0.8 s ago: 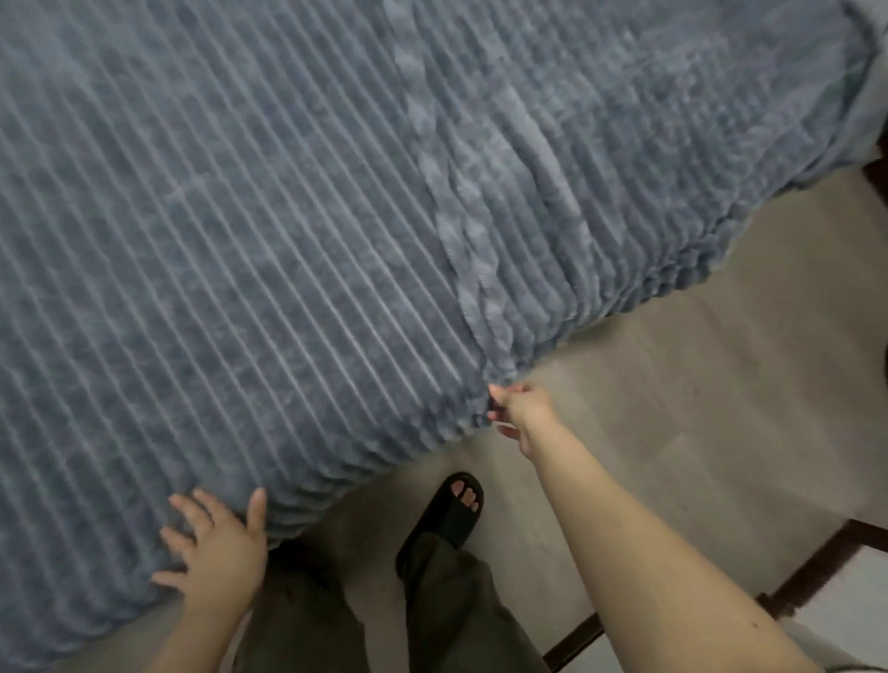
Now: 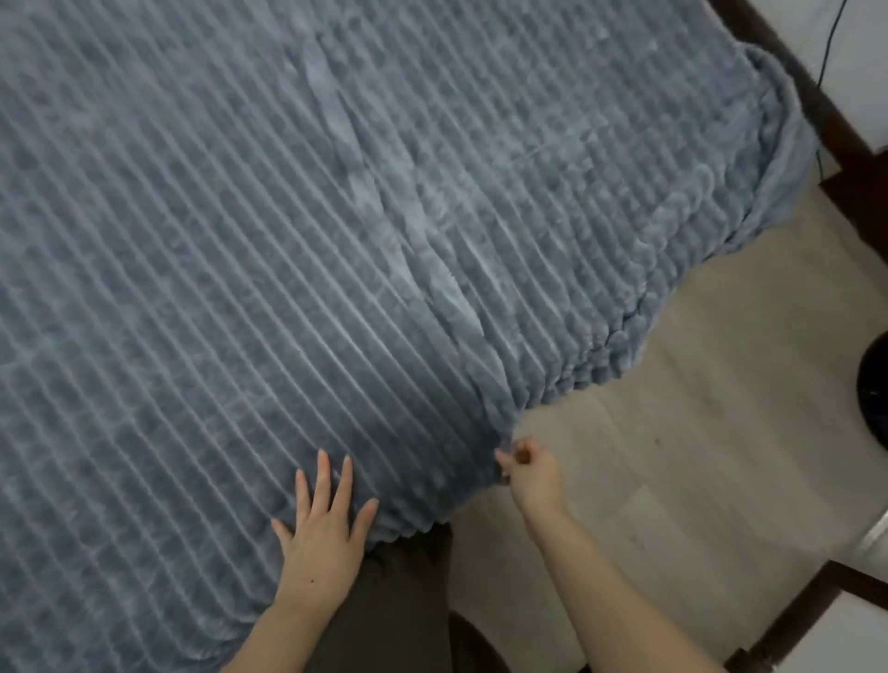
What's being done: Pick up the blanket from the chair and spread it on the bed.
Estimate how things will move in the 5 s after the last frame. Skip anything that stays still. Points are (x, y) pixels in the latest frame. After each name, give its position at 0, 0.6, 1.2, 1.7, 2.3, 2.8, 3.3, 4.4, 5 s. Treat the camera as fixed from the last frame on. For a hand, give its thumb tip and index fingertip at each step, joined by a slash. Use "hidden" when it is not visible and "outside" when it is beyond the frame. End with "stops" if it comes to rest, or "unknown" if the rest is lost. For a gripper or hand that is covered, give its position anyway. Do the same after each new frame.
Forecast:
blue-gray ribbed blanket: (305, 250) (393, 180) (535, 150) (551, 117) (540, 75) (551, 43) (594, 1) outside outside
left hand: (373, 499)/(344, 453) (507, 401)/(479, 349) (647, 307)/(611, 265) (693, 278)/(643, 247) (747, 151)/(709, 118) (744, 134)/(678, 124) (782, 42)/(712, 115) outside outside
right hand: (499, 450)/(509, 460) (622, 325)/(625, 326) (722, 252)/(729, 257) (751, 179)/(774, 186) (815, 114)/(813, 118) (762, 81)/(766, 91) (763, 11)/(754, 17) outside outside

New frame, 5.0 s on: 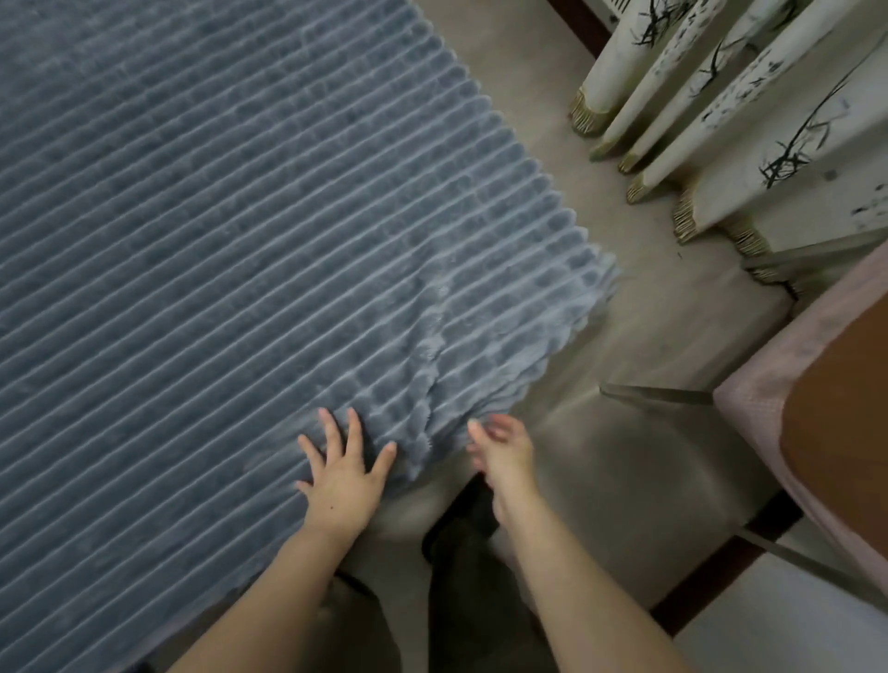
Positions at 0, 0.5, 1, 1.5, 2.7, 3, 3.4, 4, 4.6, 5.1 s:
blue-gray ribbed blanket: (236, 284) (263, 278) (261, 269) (259, 255) (144, 88) (132, 38) outside outside outside outside
left hand: (393, 444)/(355, 408) (450, 360)/(413, 318) (555, 305)/(538, 273) (412, 171)/(387, 154) outside outside outside outside outside outside
right hand: (468, 424)/(481, 420) (566, 351)/(575, 354) (537, 249)/(512, 195) (467, 147)/(430, 110) outside outside outside outside outside outside

